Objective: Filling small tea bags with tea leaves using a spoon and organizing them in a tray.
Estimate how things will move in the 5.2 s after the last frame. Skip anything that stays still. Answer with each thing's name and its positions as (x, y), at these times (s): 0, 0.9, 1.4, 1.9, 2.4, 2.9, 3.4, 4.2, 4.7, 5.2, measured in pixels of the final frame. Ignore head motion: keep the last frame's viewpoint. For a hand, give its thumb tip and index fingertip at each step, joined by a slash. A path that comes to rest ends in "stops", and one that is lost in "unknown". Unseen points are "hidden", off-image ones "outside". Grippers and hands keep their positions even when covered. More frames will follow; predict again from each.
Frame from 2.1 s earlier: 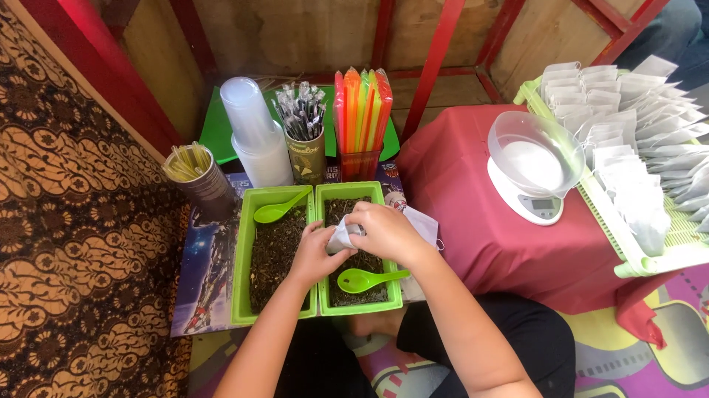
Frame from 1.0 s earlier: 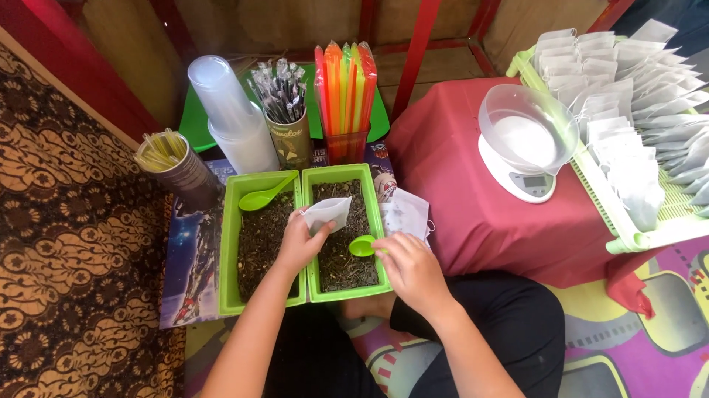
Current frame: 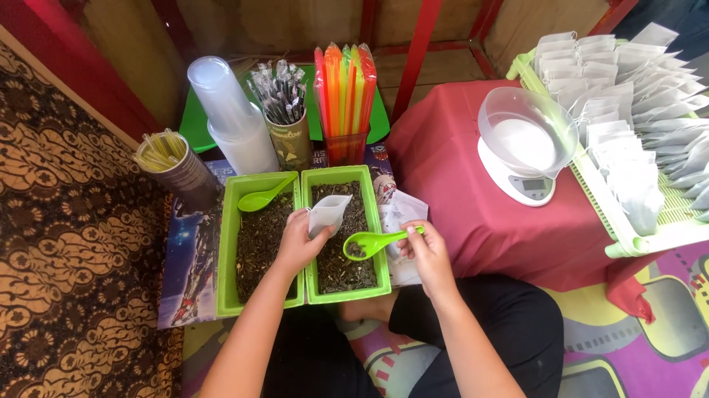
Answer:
green plastic spoon: (377, 241) (351, 195) (353, 199) (383, 208) (370, 263) (367, 266) (374, 263) (378, 197) (351, 196) (375, 251)
left hand: (332, 228)/(331, 217) (337, 234)/(332, 221) (331, 223)/(331, 218) (338, 235)/(322, 213) (336, 234)/(322, 215) (339, 233)/(322, 212) (338, 235)/(322, 212) (335, 236)/(321, 212) (332, 237)/(320, 212) (329, 231)/(316, 205)
right hand: (411, 229)/(401, 227) (372, 207)/(362, 203) (374, 213)/(363, 210) (415, 217)/(407, 209) (379, 272)/(381, 276) (374, 275)/(375, 278) (385, 251)/(380, 251) (413, 193)/(405, 186) (365, 219)/(357, 211) (405, 243)/(396, 242)

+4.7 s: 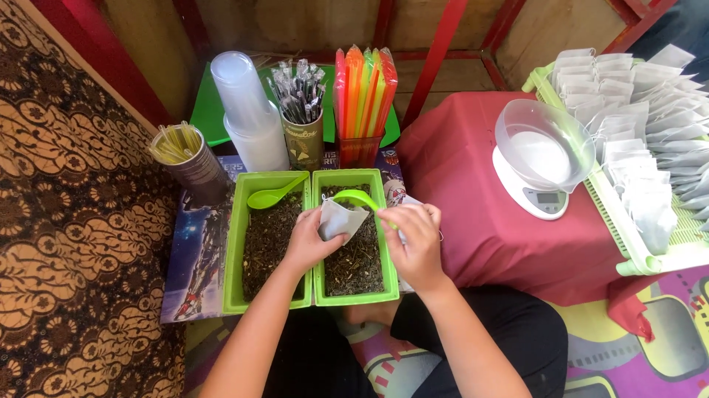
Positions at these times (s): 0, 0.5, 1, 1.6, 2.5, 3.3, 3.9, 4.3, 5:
green plastic spoon: (363, 198) (382, 254) (373, 269) stops
white tea bag: (341, 220) (338, 216) (340, 220) (343, 226) (344, 224) (569, 122) (546, 143) stops
left hand: (344, 238)/(333, 212) (341, 232)/(328, 206) (340, 232)/(334, 215) (343, 231)/(338, 220) (336, 221)/(336, 219) (335, 233)/(344, 218) stops
right hand: (383, 222)/(376, 214) (418, 248)/(409, 246) (393, 254)/(397, 247) (355, 223)/(352, 221) (349, 231)/(349, 203) (575, 129)/(602, 95) (555, 149)/(575, 105) (574, 139)/(613, 99) (687, 178)/outside

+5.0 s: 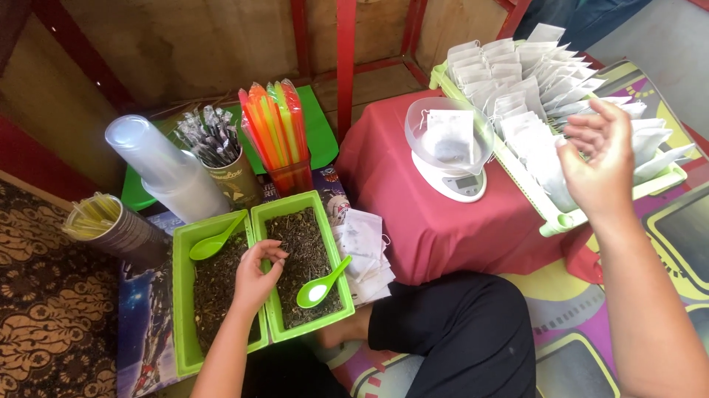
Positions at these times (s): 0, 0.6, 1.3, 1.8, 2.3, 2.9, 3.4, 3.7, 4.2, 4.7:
white tea bag: (450, 137) (446, 137) (598, 101) hidden hidden hidden hidden hidden hidden hidden
white tea bag: (362, 233) (362, 233) (362, 233) (362, 233) (362, 233) (362, 233) (362, 233) (361, 230) (350, 208) (285, 255)
left hand: (280, 262)/(281, 245) (281, 263)/(281, 248) (280, 265)/(282, 253) (279, 268)/(282, 257) (280, 268)/(283, 257) (280, 266)/(283, 256) (284, 264)/(285, 253) (286, 257)/(288, 254) (277, 250)/(289, 260) (286, 255)/(284, 253)
right hand: (562, 142)/(591, 105) (455, 121)/(446, 104) (632, 72)/(606, 72) (555, 113)/(545, 107) (533, 96)/(536, 72) (559, 104)/(538, 89) (394, 210)/(389, 205) (364, 262)/(360, 251) (361, 225)/(356, 223) (289, 278)/(288, 273)

